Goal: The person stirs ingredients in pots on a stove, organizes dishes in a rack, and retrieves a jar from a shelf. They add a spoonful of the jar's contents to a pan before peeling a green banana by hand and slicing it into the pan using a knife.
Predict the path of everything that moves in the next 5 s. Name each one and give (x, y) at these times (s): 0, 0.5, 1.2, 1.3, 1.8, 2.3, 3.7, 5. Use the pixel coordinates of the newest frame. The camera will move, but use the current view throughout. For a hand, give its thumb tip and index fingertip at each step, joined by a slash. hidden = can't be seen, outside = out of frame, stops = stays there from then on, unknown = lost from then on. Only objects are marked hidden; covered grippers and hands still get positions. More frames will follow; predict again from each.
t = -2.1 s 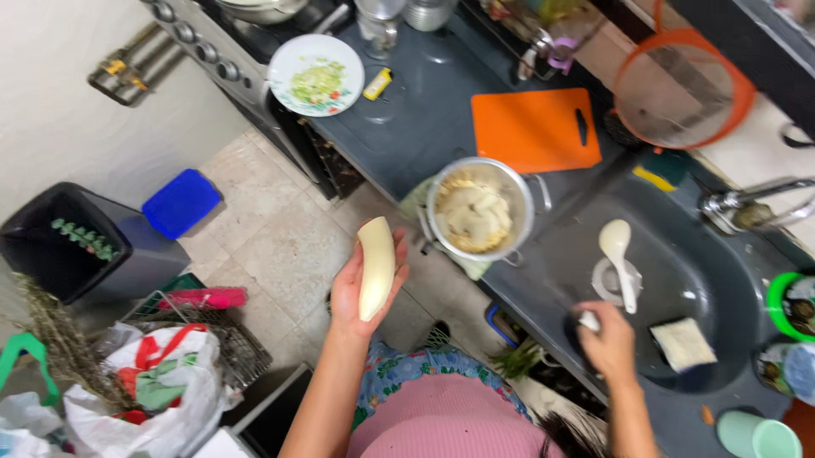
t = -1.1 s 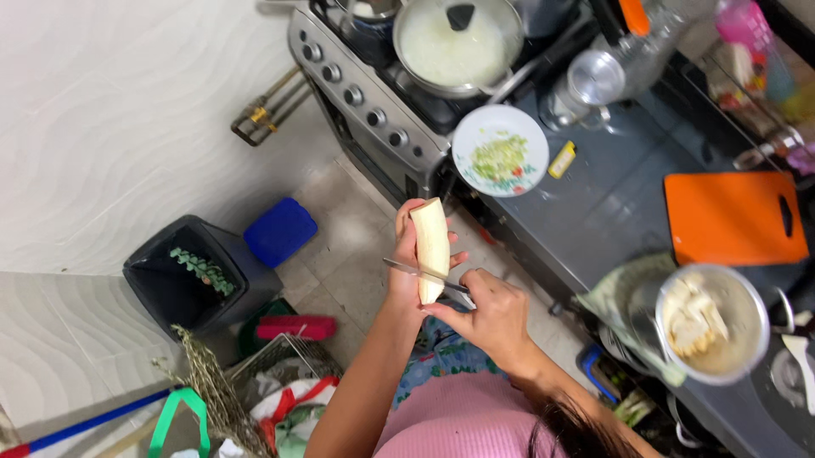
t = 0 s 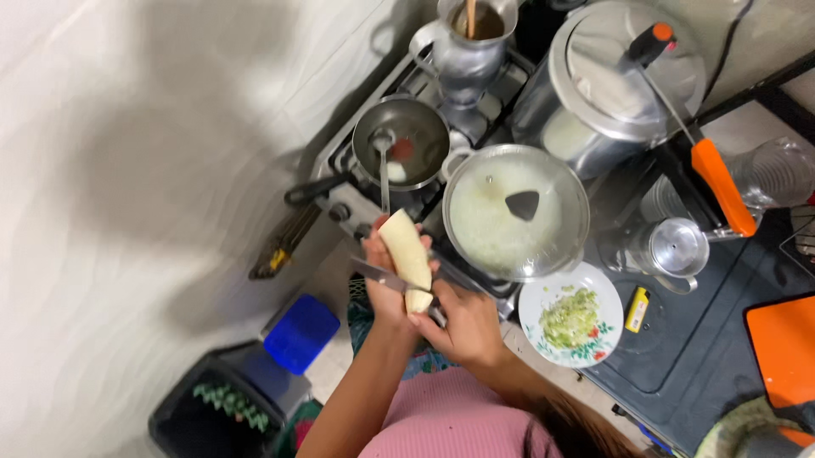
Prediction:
peeled green banana: (407, 260) (302, 164) (330, 129) (330, 129) (341, 125) (347, 135) (318, 137) (337, 148)
white-handled kitchen knife: (415, 291) (408, 144) (412, 140) (389, 136) (348, 143) (352, 151) (414, 149) (345, 168)
small banana end piece: hidden (406, 149) (395, 149) stops
left hand: (364, 236)/(385, 221) (275, 138)/(285, 129) (320, 98)/(335, 97) (322, 97)/(337, 97) (330, 91)/(350, 89) (338, 100)/(354, 96) (302, 104)/(318, 106) (328, 107)/(347, 117)
right hand: (411, 315)/(431, 296) (395, 152)/(423, 166) (386, 147)/(412, 159) (362, 146)/(393, 158) (322, 151)/(362, 160) (329, 157)/(361, 165) (400, 158)/(418, 152) (320, 174)/(352, 182)

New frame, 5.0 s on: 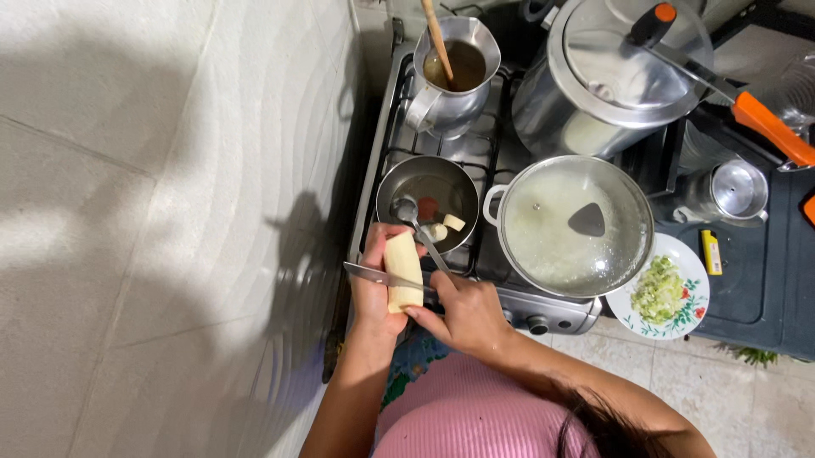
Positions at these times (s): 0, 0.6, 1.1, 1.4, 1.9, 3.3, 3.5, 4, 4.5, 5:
peeled green banana: (404, 271) (395, 270) (362, 252) (385, 261) (396, 265) (384, 260) (382, 270) (391, 276) (402, 272) (409, 275)
white-handled kitchen knife: (425, 289) (413, 283) (419, 247) (445, 203) (420, 267) (430, 232) (440, 207) (419, 263) (424, 272) (406, 277)
banana slice: hidden hidden (423, 258) (436, 203) (451, 204) stops
banana slice: hidden hidden hidden hidden hidden (426, 241) (430, 212) stops
left hand: (376, 235)/(396, 235) (364, 244)/(385, 236) (320, 250)/(332, 235) (355, 239)/(375, 230) (331, 241)/(389, 236) (317, 263)/(375, 241) (318, 265)/(374, 250) (324, 259)/(385, 253) (329, 257)/(397, 252) (330, 258)/(402, 255)
right hand: (410, 311)/(436, 297) (407, 306)/(423, 294) (420, 274)/(447, 265) (431, 214)/(453, 210) (405, 293)/(445, 269) (424, 260)/(449, 247) (430, 224)/(450, 214) (401, 293)/(440, 267) (405, 296)/(443, 279) (402, 301)/(428, 284)

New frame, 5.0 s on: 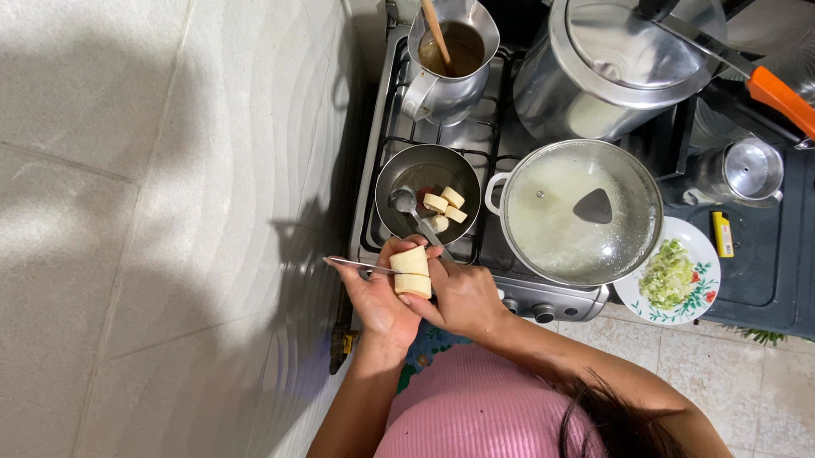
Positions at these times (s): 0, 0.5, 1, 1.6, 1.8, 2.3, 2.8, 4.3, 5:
peeled green banana: (410, 272) (387, 265) (384, 268) (398, 272) (396, 275) (390, 282) hidden (404, 184) (409, 187)
white-handled kitchen knife: (407, 274) (427, 179) (416, 188) (421, 264) (415, 272) (407, 264) (386, 279) (461, 202) (644, 271)
banana slice: hidden (422, 185) (441, 181) stops
banana slice: hidden hidden hidden hidden hidden hidden (403, 286) (419, 173) (419, 173)
left hand: (328, 257)/(402, 252) (339, 260)/(382, 252) (336, 257)/(386, 246) (335, 256)/(403, 251) (326, 261)/(404, 251) (304, 281)/(391, 238) (303, 285)/(378, 275) (401, 182)/(407, 175) (539, 272)/(545, 268)
right hand: (404, 298)/(430, 279) (416, 199)/(441, 189) (402, 219)/(435, 206) (403, 288)/(438, 267) (400, 292)/(433, 272) (400, 294)/(418, 288) (395, 298)/(421, 301) (450, 217)/(467, 205) (661, 290)/(662, 291)

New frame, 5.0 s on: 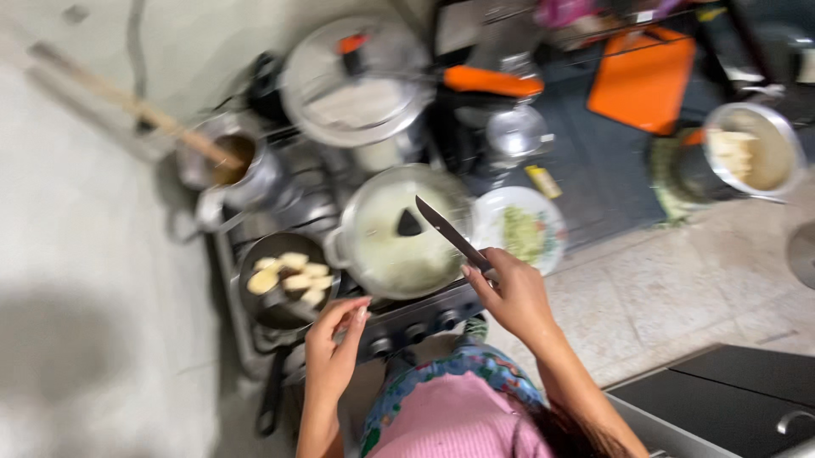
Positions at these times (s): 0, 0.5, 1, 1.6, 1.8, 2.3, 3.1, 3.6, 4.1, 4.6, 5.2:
white-handled kitchen knife: (469, 252) (583, 191) (589, 166) (586, 184) stops
metal spoon: (293, 307) (293, 307) (293, 307) (293, 307) (304, 305) (305, 315) (327, 310) (299, 278) (307, 266) (317, 264) (321, 274)
banana slice: (316, 270) (316, 270) (316, 270) (316, 270) (316, 270) (316, 270) (316, 270) (316, 270) (316, 270) (316, 270) (278, 275)
banana slice: (293, 261) (293, 261) (293, 261) (293, 261) (293, 261) (293, 261) (293, 261) (293, 261) (279, 264) (261, 259) (261, 259)
banana slice: (269, 265) (269, 265) (269, 265) (269, 265) (269, 265) (269, 265) (269, 265) (257, 267) (251, 267) stops
left hand: (361, 309)/(370, 301) (493, 264)/(493, 254) (475, 260)/(471, 248) (274, 367)/(241, 359) (282, 375)/(257, 372) (252, 376)/(243, 362) (278, 376)/(278, 374) (277, 376)/(280, 385) (272, 376)/(277, 380) (272, 374)/(279, 373) (269, 373)/(278, 365)
right hand: (467, 268)/(477, 265) (590, 204)/(601, 176) (583, 189)/(600, 160) (369, 357)/(385, 334) (339, 337)/(335, 323) (323, 330)/(314, 318) (362, 333)/(337, 318) (336, 301)/(309, 284) (319, 279)/(305, 266) (335, 286)/(319, 264) (356, 297)/(343, 296)

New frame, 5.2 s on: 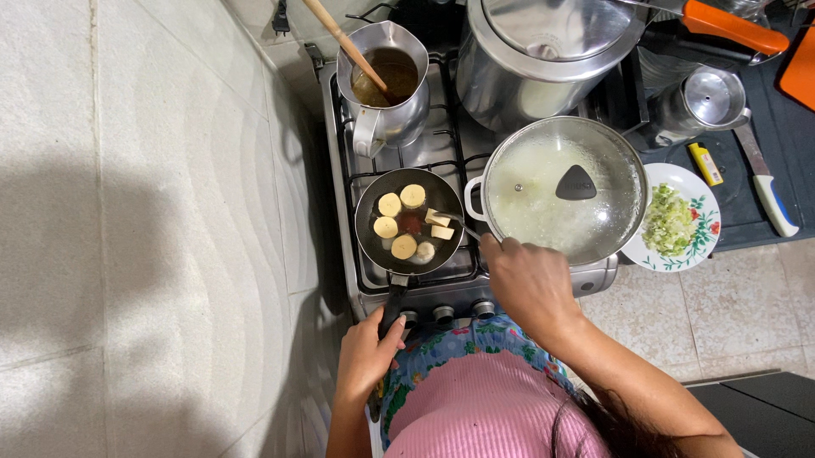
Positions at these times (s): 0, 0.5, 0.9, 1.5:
metal spoon: (460, 224) (459, 215) (466, 248) (457, 221)
right hand: (518, 258)/(498, 254) (505, 241)/(488, 236) (508, 270)/(488, 252) (494, 249)/(475, 226)

